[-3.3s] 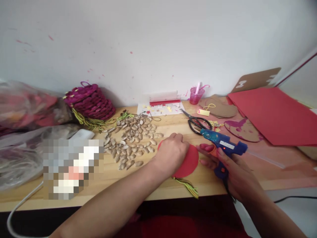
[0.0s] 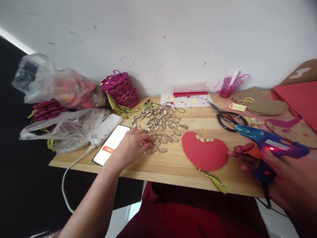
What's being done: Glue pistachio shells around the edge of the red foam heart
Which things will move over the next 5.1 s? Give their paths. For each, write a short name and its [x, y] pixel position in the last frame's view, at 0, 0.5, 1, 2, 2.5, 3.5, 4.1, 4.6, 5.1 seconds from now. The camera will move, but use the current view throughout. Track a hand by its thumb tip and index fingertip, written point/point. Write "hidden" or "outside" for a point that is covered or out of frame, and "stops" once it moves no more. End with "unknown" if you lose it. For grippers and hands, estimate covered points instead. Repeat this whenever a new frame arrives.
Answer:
blue hot glue gun: hidden [271, 145] [272, 143] [292, 139] [303, 140] [291, 138] [292, 138] [291, 139] [291, 146]
left hand: [150, 142]/[152, 144] [146, 132]/[151, 128] [150, 132]/[152, 131] [157, 136]/[158, 134] [154, 134]/[156, 134] [155, 128]/[158, 129] [161, 129]/[162, 130] [162, 129]/[162, 132] [204, 135]/[195, 133]

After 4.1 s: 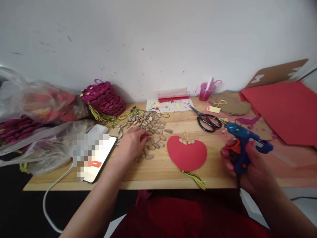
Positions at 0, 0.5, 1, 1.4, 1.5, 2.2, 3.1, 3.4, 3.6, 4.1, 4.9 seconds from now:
blue hot glue gun: [246, 137] [246, 138] [246, 143] [245, 160] [239, 163] [233, 166] [231, 165] [231, 166] [231, 166] [230, 166] [229, 173]
pistachio shell: hidden hidden [179, 139] [186, 141] [187, 142] [189, 145] [188, 146] [187, 145] [187, 145] [188, 147] [187, 145]
left hand: [147, 136]/[148, 136] [147, 136]/[147, 138] [180, 142]/[175, 139] [187, 144]/[182, 145] [189, 146]/[184, 145] [191, 147]/[186, 146] [189, 148]/[185, 147] [187, 147]/[184, 146] [187, 148]/[183, 147] [189, 149]/[185, 147] [186, 148]/[183, 145]
right hand: [248, 140]/[230, 145] [249, 141]/[229, 146] [240, 145]/[225, 148] [235, 168]/[220, 166] [233, 173]/[222, 177] [226, 177]/[218, 180] [223, 177]/[222, 187] [223, 176]/[225, 191] [223, 176]/[224, 190] [223, 177]/[223, 192] [222, 184]/[219, 191]

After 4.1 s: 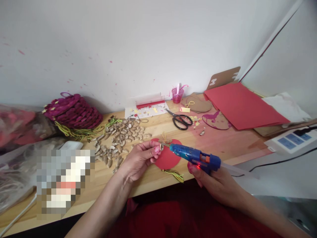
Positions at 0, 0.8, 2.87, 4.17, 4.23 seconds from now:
blue hot glue gun: [195, 155] [194, 161] hidden [204, 136] [204, 137]
pistachio shell: [162, 147] [160, 145] [165, 142] [177, 140] [177, 140]
left hand: [162, 148]/[160, 147] [160, 148]/[158, 146] [166, 144]/[163, 144] [174, 141]/[176, 141] [174, 141]/[176, 141]

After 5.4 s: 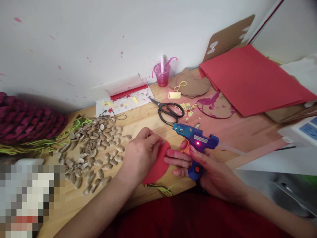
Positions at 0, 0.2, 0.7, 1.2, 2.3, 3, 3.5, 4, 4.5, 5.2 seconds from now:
left hand: [159, 140]/[162, 143] [159, 140]/[163, 143] [160, 139]/[161, 144] [134, 134]/[134, 135] [55, 156]/[66, 162] [93, 154]/[97, 150] [92, 153]/[96, 150] [86, 153]/[92, 150] [84, 153]/[90, 152] [93, 155]/[97, 155]
right hand: [188, 146]/[184, 148] [188, 147]/[183, 148] [187, 145]/[183, 146] [185, 146]/[181, 148] [187, 151]/[184, 148] [188, 152]/[184, 147] [189, 151]/[185, 149] [187, 151]/[184, 149] [187, 155]/[184, 150] [186, 154]/[182, 151]

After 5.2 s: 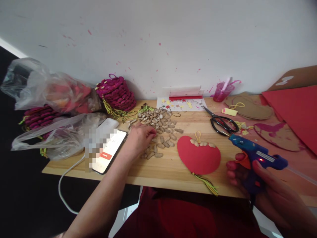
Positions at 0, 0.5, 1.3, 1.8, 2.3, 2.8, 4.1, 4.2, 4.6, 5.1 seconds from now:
blue hot glue gun: [259, 153] [259, 154] [253, 178] [250, 177] [245, 175] [244, 174] [242, 172] [243, 173] [241, 179] [239, 179]
left hand: [153, 133]/[155, 134] [155, 133]/[155, 136] [191, 152]/[187, 148] [195, 155]/[190, 150] [193, 153]/[190, 150] [193, 153]/[189, 150] [192, 152]/[188, 149] [191, 151]/[188, 148] stops
right hand: [247, 162]/[239, 159] [250, 161]/[240, 161] [247, 190]/[249, 219] [244, 189]/[244, 210] [238, 186]/[241, 207] [238, 185]/[242, 208] [234, 182]/[247, 216] [235, 183]/[247, 214] [231, 191]/[239, 211] [229, 191]/[239, 212]

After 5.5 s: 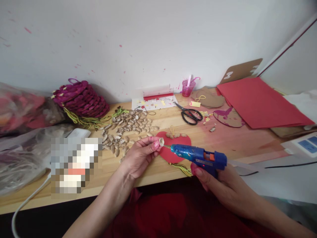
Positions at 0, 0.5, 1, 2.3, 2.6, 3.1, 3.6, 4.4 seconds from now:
blue hot glue gun: [201, 157] [199, 153] [205, 132] [202, 131] stops
pistachio shell: [161, 141] [160, 140] [164, 132] stops
left hand: [161, 143]/[159, 141] [161, 141]/[159, 139] [159, 130]/[163, 132] [160, 133]/[164, 132] [160, 132]/[164, 130] [160, 130]/[163, 131] [160, 131]/[163, 133] [160, 131]/[163, 134]
right hand: [194, 169]/[203, 182] [194, 163]/[201, 176] [200, 137]/[194, 141] [197, 136]/[190, 138] stops

